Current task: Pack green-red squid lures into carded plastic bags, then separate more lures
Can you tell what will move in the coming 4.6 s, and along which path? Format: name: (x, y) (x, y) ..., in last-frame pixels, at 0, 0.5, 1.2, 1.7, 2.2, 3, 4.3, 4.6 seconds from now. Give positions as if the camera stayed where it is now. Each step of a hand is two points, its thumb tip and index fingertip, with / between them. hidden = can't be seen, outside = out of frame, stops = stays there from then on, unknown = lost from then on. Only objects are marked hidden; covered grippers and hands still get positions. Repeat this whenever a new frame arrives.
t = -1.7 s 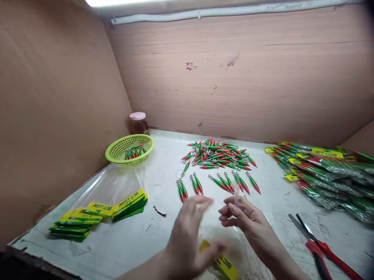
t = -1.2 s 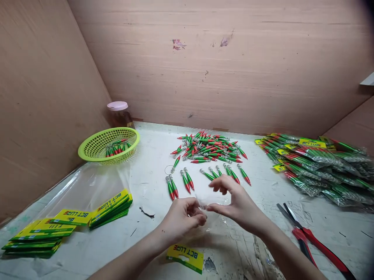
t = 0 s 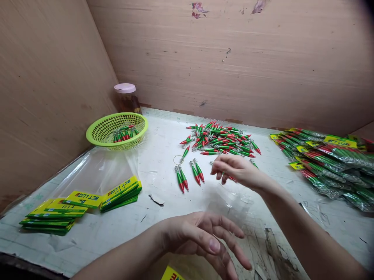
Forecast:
clear plastic bag with yellow header card: (207, 237) (204, 236) (205, 238) (208, 239) (206, 243) (204, 243) (205, 242) (202, 242)
green-red squid lure: (199, 171) (202, 166) (206, 172) (220, 209) (214, 230) (219, 246) (212, 247) (211, 250)
green-red squid lure: (195, 173) (195, 173) (195, 173) (195, 173) (195, 173) (195, 173) (212, 204) (212, 216)
left hand: (220, 256)/(246, 236) (217, 249)/(238, 229) (218, 243)/(237, 228) (217, 242)/(237, 229) (217, 241)/(238, 231) (220, 248)/(240, 235) (219, 238)/(238, 225) (216, 241)/(239, 228)
right hand: (213, 169)/(215, 179) (209, 173)/(209, 172) (208, 177)/(203, 168) (226, 195)/(222, 182) (230, 225)/(219, 208) (231, 231)/(220, 221) (220, 195)/(220, 182) (213, 209)/(213, 200)

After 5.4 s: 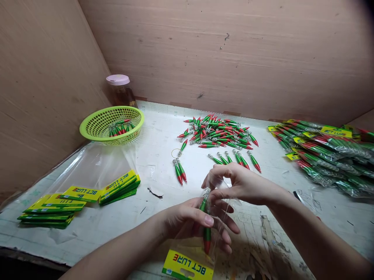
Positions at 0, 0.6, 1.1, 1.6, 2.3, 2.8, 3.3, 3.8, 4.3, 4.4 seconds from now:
green-red squid lure: (207, 236) (209, 240) (216, 240) (213, 241) (213, 234) (212, 233) (212, 235) stops
green-red squid lure: (203, 207) (206, 226) (208, 236) (206, 237) (206, 232) stops
green-red squid lure: (182, 171) (182, 171) (182, 171) (188, 174) (206, 200) (207, 203) (199, 229) stops
green-red squid lure: (178, 173) (178, 173) (178, 173) (178, 173) (178, 173) (178, 173) (178, 173) (180, 171) (202, 166) (209, 164)
left hand: (212, 224)/(235, 214) (211, 227)/(236, 220) (214, 231)/(240, 219) (212, 234)/(237, 220) (210, 222)/(234, 213) stops
right hand: (211, 197)/(208, 189) (216, 203)/(213, 199) (206, 172)/(207, 175) (185, 168)/(182, 158) (215, 191)/(215, 182) (216, 194)/(220, 190) (207, 212)/(212, 205) (183, 173)/(184, 168) (199, 156)/(199, 150) (211, 154)/(212, 146)

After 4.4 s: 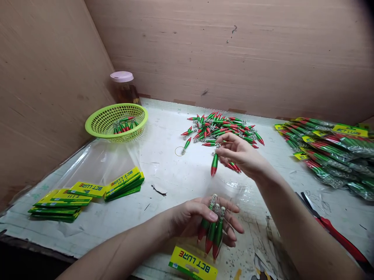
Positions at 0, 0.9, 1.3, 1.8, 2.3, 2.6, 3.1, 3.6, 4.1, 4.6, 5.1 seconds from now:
green-red squid lure: (214, 163) (210, 199) (210, 203) (215, 203) (201, 225) (202, 225) (202, 228) (202, 229) (202, 227) stops
left hand: (214, 220)/(240, 213) (213, 218)/(237, 211) (214, 220)/(239, 214) (214, 222)/(239, 214) (213, 218)/(236, 215) (214, 217)/(237, 212) (213, 218)/(238, 213) (212, 219)/(239, 214) (212, 219)/(238, 215) (209, 219)/(236, 214) (207, 215)/(237, 200)
right hand: (216, 152)/(217, 144) (217, 186)/(216, 186) (216, 192)/(219, 190) (226, 195)/(224, 189) (212, 203)/(216, 197) (209, 202)/(215, 197) (216, 198)/(211, 201) (214, 201)/(208, 202) (214, 204)/(207, 202) (213, 204)/(207, 201) (216, 182)/(216, 193)

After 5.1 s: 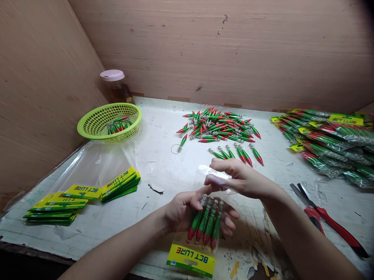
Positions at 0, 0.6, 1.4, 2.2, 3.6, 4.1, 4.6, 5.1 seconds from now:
green-red squid lure: (216, 227) (214, 218) (216, 222) stops
green-red squid lure: (209, 226) (209, 218) (210, 221) stops
green-red squid lure: (217, 156) (217, 154) (211, 166) (208, 190) (207, 203) (192, 219) (191, 222) (191, 224)
left hand: (201, 212)/(232, 196) (209, 210)/(223, 188) (206, 211)/(226, 194) (208, 215)/(230, 199) (207, 217)/(232, 206) (206, 214)/(233, 211) (204, 215)/(234, 215) (205, 213)/(231, 207)
right hand: (209, 179)/(210, 189) (220, 155)/(218, 154) (218, 152)/(219, 144) (209, 181)/(208, 171) (217, 196)/(211, 193) (210, 199)/(204, 194) (205, 197)/(206, 194) (206, 194)/(204, 194)

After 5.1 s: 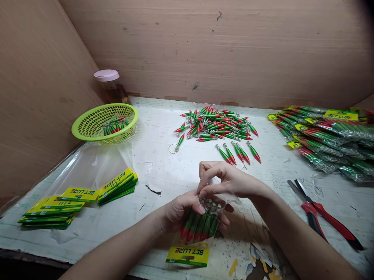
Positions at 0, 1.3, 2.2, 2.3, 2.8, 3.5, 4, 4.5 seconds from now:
clear plastic bag with yellow header card: (200, 222) (214, 185) (209, 189) (209, 190) (209, 191) (212, 180) (226, 201) (215, 211)
green-red squid lure: (213, 223) (223, 189) (221, 189) (221, 190) (220, 189) (225, 176) (238, 199) (225, 211)
green-red squid lure: (206, 223) (217, 187) (214, 188) (215, 190) (214, 189) (218, 177) (232, 200) (220, 211)
green-red squid lure: (200, 223) (212, 184) (208, 186) (209, 188) (209, 189) (212, 179) (226, 201) (215, 211)
green-red squid lure: (193, 224) (207, 181) (202, 184) (203, 185) (202, 186) (207, 180) (219, 202) (210, 211)
green-red squid lure: (187, 224) (201, 178) (196, 184) (196, 185) (196, 186) (201, 182) (213, 204) (206, 210)
left hand: (201, 212)/(228, 205) (210, 184)/(205, 182) (211, 188)/(208, 176) (210, 188)/(207, 178) (208, 187)/(205, 177) (211, 205)/(195, 165) (217, 188)/(216, 185) (207, 250)/(227, 252)
right hand: (202, 193)/(200, 193) (216, 166)/(218, 167) (213, 165)/(212, 163) (213, 164)/(213, 163) (213, 164)/(209, 165) (229, 169)/(226, 170) (230, 186)/(229, 187) (238, 251)/(228, 254)

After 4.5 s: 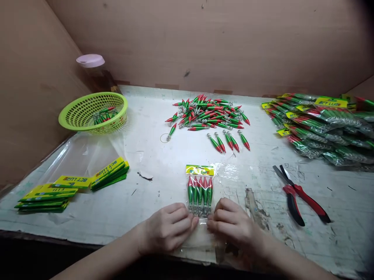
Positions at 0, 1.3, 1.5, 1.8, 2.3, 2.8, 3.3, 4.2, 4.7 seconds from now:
clear plastic bag with yellow header card: (200, 194) (200, 198) (200, 197) (199, 197) (202, 205) stops
left hand: (190, 228)/(207, 229) (188, 222)/(191, 224) (188, 214)/(187, 219) (184, 208)/(185, 213) (185, 210)/(186, 211) (186, 210)/(184, 218) (184, 209)/(183, 217) stops
right hand: (216, 227)/(208, 230) (216, 219)/(213, 225) (214, 214)/(213, 220) (211, 208)/(216, 217) (191, 205)/(194, 208) (185, 201)/(188, 212) (188, 198)/(190, 205) (188, 208)/(191, 210) (184, 218)/(188, 212)

